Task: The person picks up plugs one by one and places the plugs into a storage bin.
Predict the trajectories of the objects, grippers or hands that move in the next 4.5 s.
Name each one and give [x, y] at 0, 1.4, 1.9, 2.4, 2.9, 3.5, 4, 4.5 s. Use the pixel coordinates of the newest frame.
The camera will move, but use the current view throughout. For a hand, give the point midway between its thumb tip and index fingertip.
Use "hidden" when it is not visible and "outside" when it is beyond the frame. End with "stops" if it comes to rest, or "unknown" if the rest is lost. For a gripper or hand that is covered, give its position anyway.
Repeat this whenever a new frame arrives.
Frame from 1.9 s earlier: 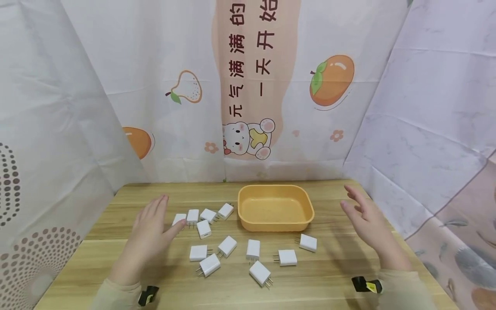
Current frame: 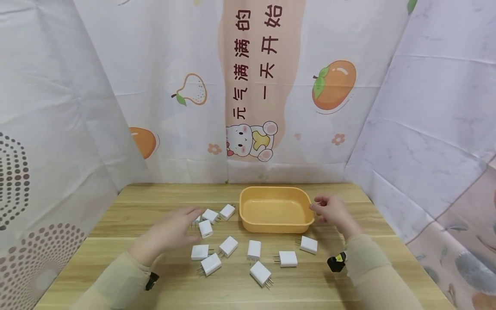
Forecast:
white charger plug: [200, 252] [200, 252] [202, 252] [202, 252] [203, 252] [202, 251] [203, 241] [199, 231]
left hand: [205, 225] [202, 249] [199, 257] [200, 257] [201, 257] [203, 256] [204, 246] [203, 235]

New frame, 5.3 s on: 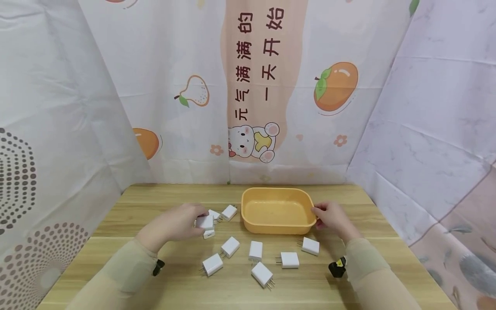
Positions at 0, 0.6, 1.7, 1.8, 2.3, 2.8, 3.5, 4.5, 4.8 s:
white charger plug: [205, 222] [223, 207] [262, 196] [262, 196] [262, 205] [262, 209] [258, 218] stops
left hand: [208, 226] [227, 211] [266, 199] [266, 199] [265, 208] [263, 215] [265, 208] [262, 204] [257, 202]

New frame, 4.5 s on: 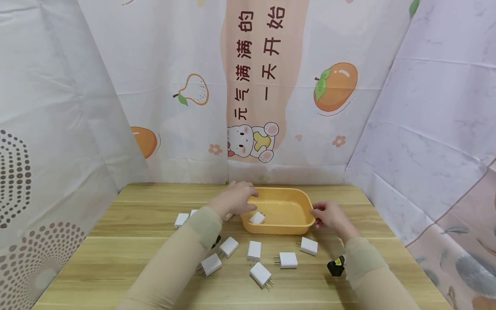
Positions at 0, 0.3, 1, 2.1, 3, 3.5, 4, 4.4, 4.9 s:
left hand: [261, 204] [256, 202] [233, 204] [201, 205] [183, 199] [178, 198] [185, 209] [188, 219] [186, 223]

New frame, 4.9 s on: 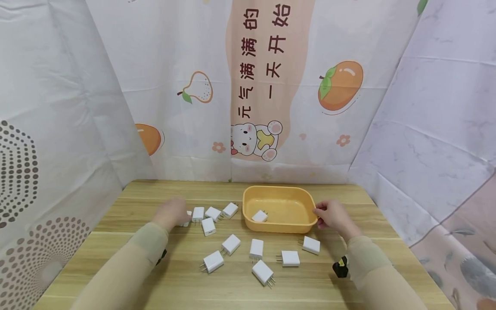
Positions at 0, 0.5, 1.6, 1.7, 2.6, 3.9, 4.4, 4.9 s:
white charger plug: [187, 218] [187, 217] [187, 217] [187, 216] [188, 199] [202, 194] [219, 191] [239, 190]
left hand: [189, 220] [187, 222] [187, 223] [186, 223] [189, 205] [205, 201] [222, 197] [243, 196]

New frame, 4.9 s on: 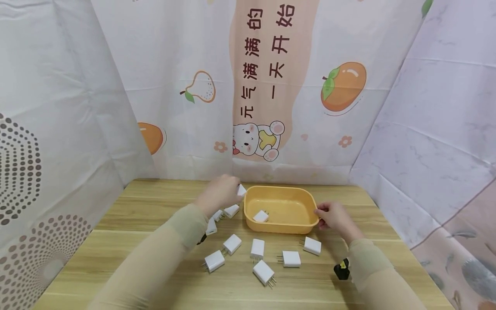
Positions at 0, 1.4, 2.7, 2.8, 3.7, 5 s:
white charger plug: [241, 190] [260, 197] [260, 203] stops
left hand: [244, 196] [263, 201] [264, 203] [264, 203] [262, 198] [222, 189]

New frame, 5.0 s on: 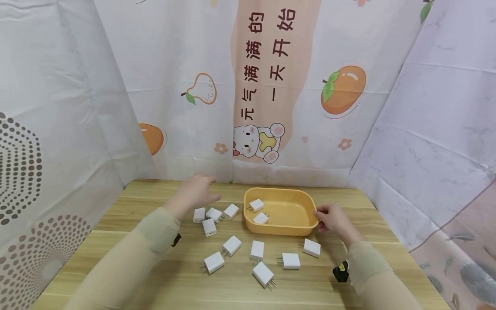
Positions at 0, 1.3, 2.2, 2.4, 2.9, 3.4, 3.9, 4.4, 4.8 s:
white charger plug: [199, 214] [199, 214] [199, 214] [199, 214] [202, 214] [203, 214] [202, 213] [204, 206] [204, 198]
left hand: [222, 190] [208, 198] [207, 212] [206, 213] [205, 214] [205, 214] [205, 212] [208, 207] [210, 199]

